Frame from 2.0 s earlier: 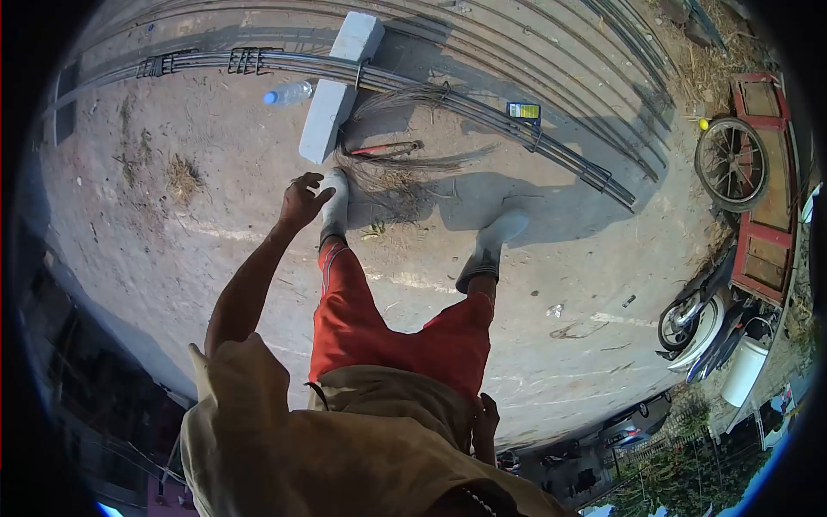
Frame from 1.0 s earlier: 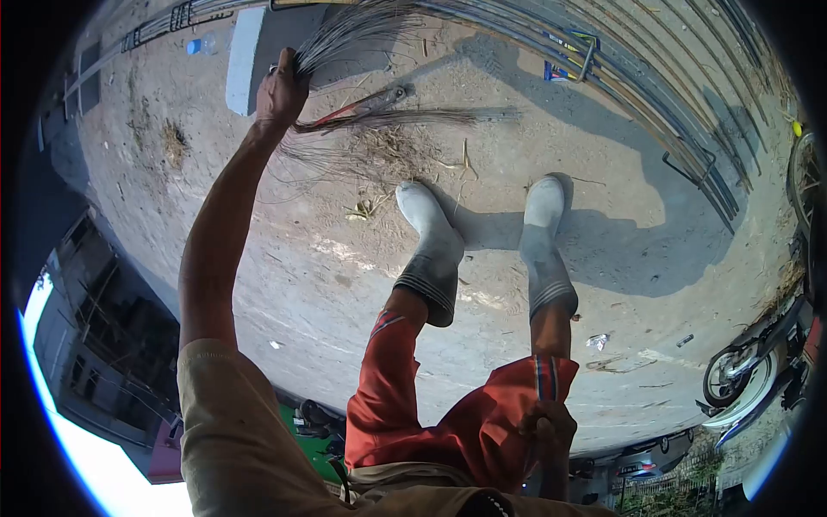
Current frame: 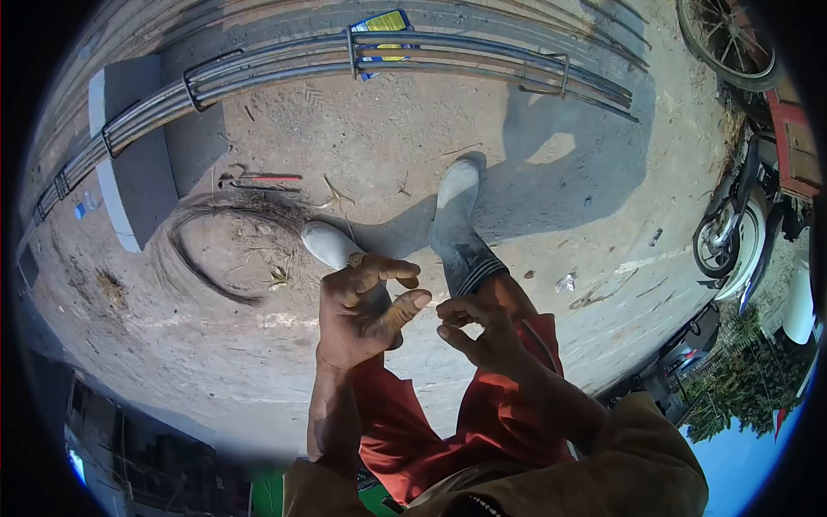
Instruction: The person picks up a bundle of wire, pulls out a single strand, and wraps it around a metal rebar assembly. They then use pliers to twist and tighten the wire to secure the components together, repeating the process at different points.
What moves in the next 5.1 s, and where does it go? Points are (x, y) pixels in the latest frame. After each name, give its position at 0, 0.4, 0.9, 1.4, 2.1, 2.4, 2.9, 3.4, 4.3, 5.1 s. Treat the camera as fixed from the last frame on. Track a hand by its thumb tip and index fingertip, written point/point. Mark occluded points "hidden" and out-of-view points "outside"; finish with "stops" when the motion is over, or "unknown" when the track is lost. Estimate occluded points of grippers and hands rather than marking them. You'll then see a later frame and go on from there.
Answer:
bundle of thin tie wire: (178, 222) (178, 222) (185, 222) (165, 221) (144, 241) (151, 217) (167, 223) (219, 187) (186, 247) (191, 226)
single strand of tie wire: hidden hidden hidden hidden hidden hidden hidden (170, 266) hidden (179, 229)
left hand: (400, 293)/(388, 267) (429, 384)/(445, 383) (196, 218)/(200, 219) (215, 214)/(214, 212) (201, 261)/(202, 246) (224, 255)/(218, 250) (240, 269)/(236, 269) (275, 255)/(268, 255) (232, 235)/(231, 239) (179, 259)/(179, 262)
right hand: (448, 331)/(449, 309) (444, 309)/(448, 271) (465, 271)/(466, 233) (348, 187)/(338, 172) (239, 233)/(235, 215) (204, 259)/(202, 244) (205, 272)/(209, 270) unknown

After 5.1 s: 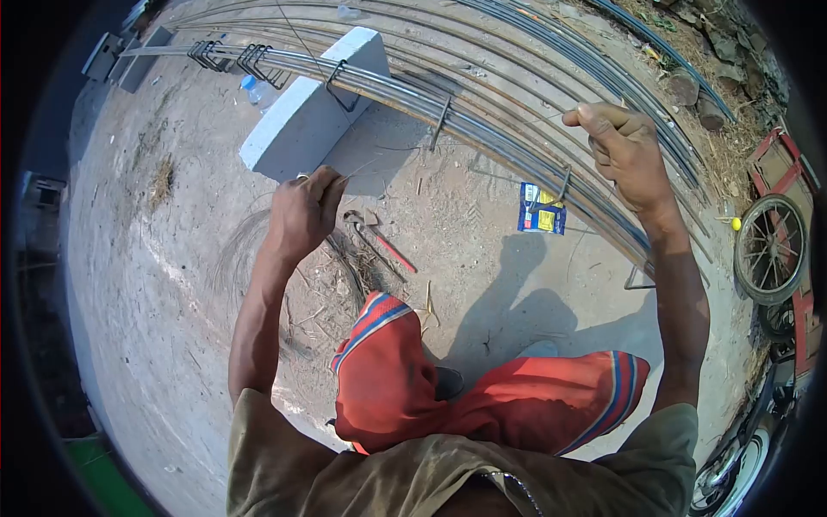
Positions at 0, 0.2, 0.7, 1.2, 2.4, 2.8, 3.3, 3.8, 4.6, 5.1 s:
single strand of tie wire: (433, 142) (460, 162) (536, 238) (523, 105) (459, 108) (485, 253) (507, 213) (442, 214) (455, 217) (469, 211)
left hand: (344, 181)/(336, 185) (274, 229)/(274, 227) (280, 286)/(264, 232) outside/(543, 37) outside outside outside (105, 94)/(99, 94) (116, 62)/(111, 58) (121, 47)/(118, 44)
right hand: (583, 106)/(568, 121) (667, 143)/(652, 149) (766, 240)/(752, 228) (692, 163)/(654, 146) (585, 231)/(549, 229) (611, 393)/(610, 364) (585, 345)/(593, 318) (583, 336)/(583, 309) (570, 338)/(565, 310) (573, 339)/(566, 309)

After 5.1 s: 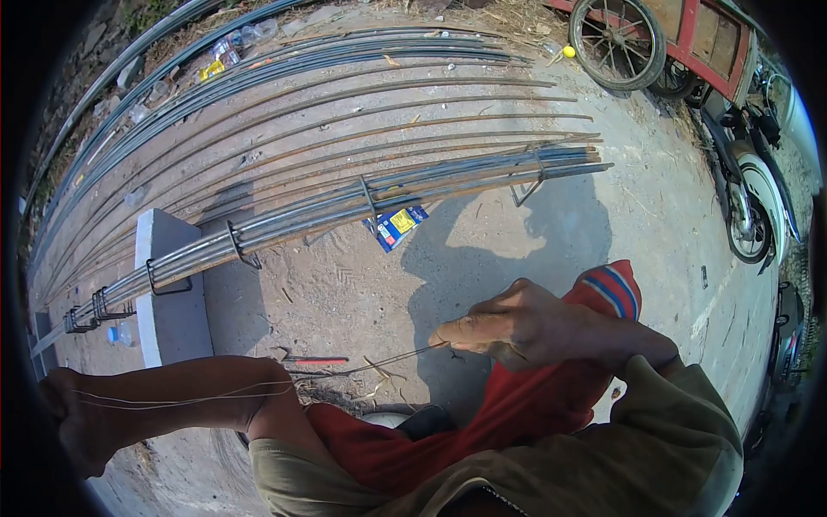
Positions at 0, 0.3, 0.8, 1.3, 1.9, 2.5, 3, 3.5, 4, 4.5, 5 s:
single strand of tie wire: (239, 393) (248, 394) (256, 402) (263, 409) (205, 408) (217, 250) (357, 186) (555, 199) (618, 219) (609, 197) (590, 221)
rebar assembly with stirrups: (200, 255) (200, 255) (200, 255) (200, 255) (200, 255) (200, 255) (200, 255) (200, 255) (200, 255) (200, 255) (261, 266)
right hand: (476, 346)/(436, 338) (477, 351)/(439, 338) (480, 348)/(445, 339) (478, 350)/(444, 342) (474, 347)/(457, 341) (562, 247)/(552, 244) (561, 250)/(554, 246) (556, 219)/(539, 184) (594, 172)/(585, 168) (601, 141)/(592, 137) (580, 210)/(575, 204)

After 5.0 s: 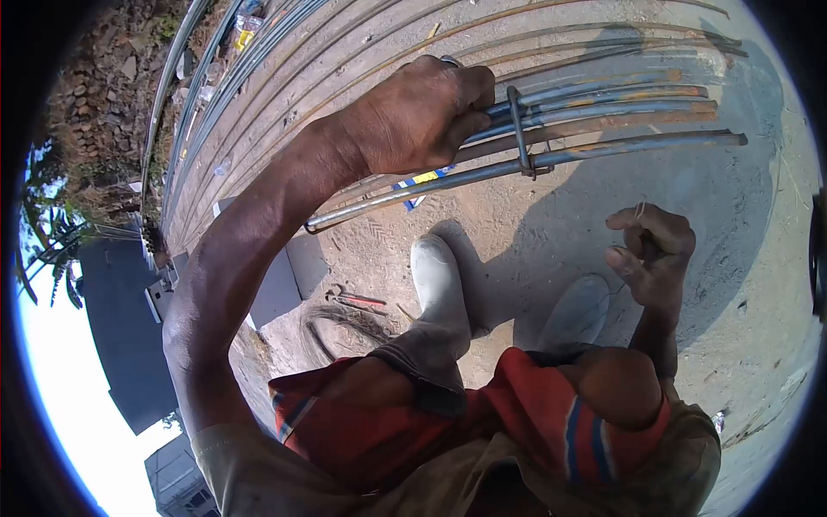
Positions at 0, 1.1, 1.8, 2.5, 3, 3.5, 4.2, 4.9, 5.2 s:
single strand of tie wire: (627, 278) (571, 156) (569, 206) (755, 171) (698, 187) (699, 178) hidden hidden hidden
rebar assembly with stirrups: (317, 217) (337, 219) (342, 209) (342, 211) (346, 206) (346, 208) (217, 258) (223, 262) (223, 261)
left hand: (486, 123)/(478, 112) (496, 113)/(514, 95) (500, 111)/(520, 91) (472, 129)/(459, 115) (478, 132)/(463, 122) (488, 126)/(471, 117) (505, 128)/(503, 112) (503, 131)/(504, 109) (506, 132)/(512, 106)
right hand: (608, 253)/(620, 222) (571, 190)/(571, 133) (545, 222)/(561, 196) (664, 64)/(681, 56) (691, 42)/(662, 78) (672, 43)/(657, 77) (702, 59)/(707, 76) (691, 86)/(696, 75) (684, 79)/(695, 78)

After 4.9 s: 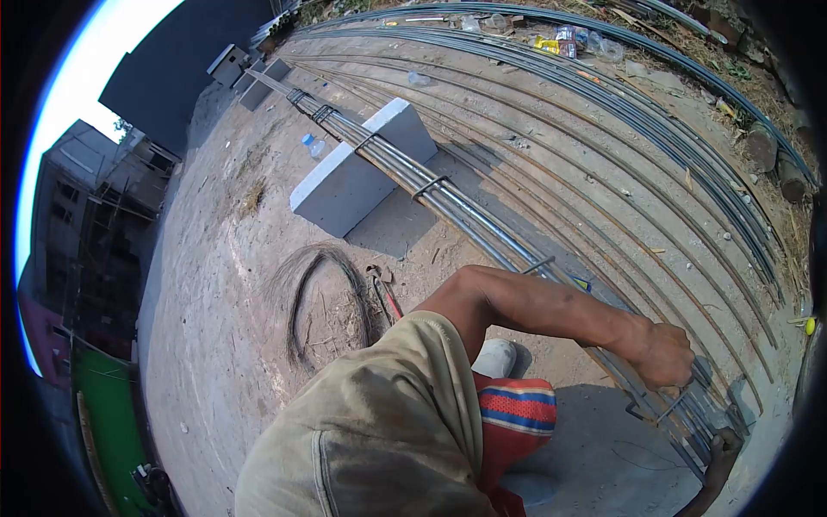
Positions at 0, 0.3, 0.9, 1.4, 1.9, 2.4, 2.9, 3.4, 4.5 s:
single strand of tie wire: hidden hidden hidden hidden hidden hidden hidden (669, 458) (682, 480)
rebar assembly with stirrups: (407, 174) (407, 174) (408, 173) (404, 170) (403, 170) (405, 171) (404, 171) (555, 272) (639, 340)
left hand: (656, 385)/(664, 374) (653, 384)/(665, 375) (660, 391)/(666, 380) (660, 391)/(664, 378) (653, 385)/(663, 375) (663, 394)/(666, 378) (656, 384)/(664, 372) (672, 394)/(674, 379) (685, 409)/(686, 395)
right hand: (712, 441)/(717, 436) (714, 436)/(716, 438) (717, 436)/(713, 445) (716, 436)/(713, 441) (714, 439)/(720, 434) (717, 434)/(714, 446) (717, 435)/(714, 444) (709, 437)/(713, 434) (736, 433)/(717, 428)

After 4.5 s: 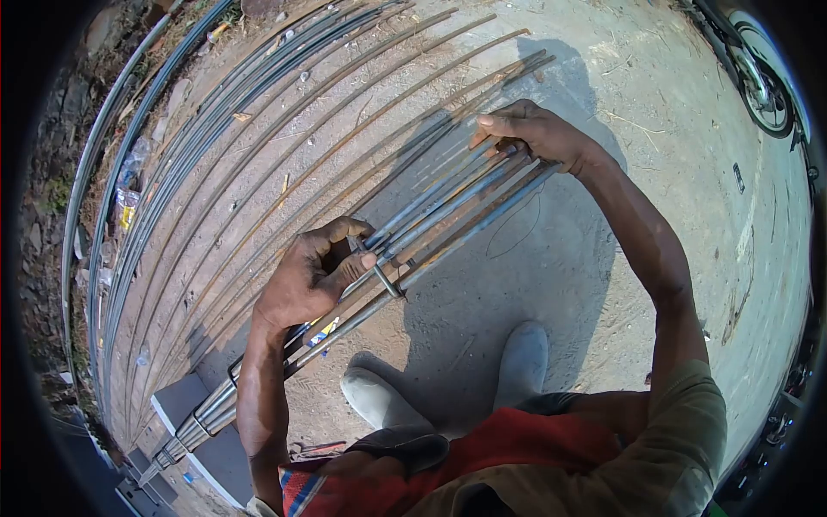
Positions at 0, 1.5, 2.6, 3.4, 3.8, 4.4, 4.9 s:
single strand of tie wire: (532, 213) (556, 164) (418, 287) (490, 324) (496, 302) (505, 272) (496, 280)
rebar assembly with stirrups: (226, 398) (213, 406) (253, 377) (262, 371) (267, 367) (199, 417) (199, 417)
left hand: (376, 257)/(372, 239) (374, 256)/(371, 251) (347, 242)/(349, 251) (341, 240)/(346, 239) (330, 236)/(344, 248) (323, 238)/(335, 243) (317, 227)/(328, 228)
right hand: (478, 118)/(473, 143) (491, 81)/(501, 99) (382, 249)/(388, 244) (379, 251)/(382, 248) (376, 263)/(386, 244) (384, 253)/(397, 236) (361, 247)/(368, 241)

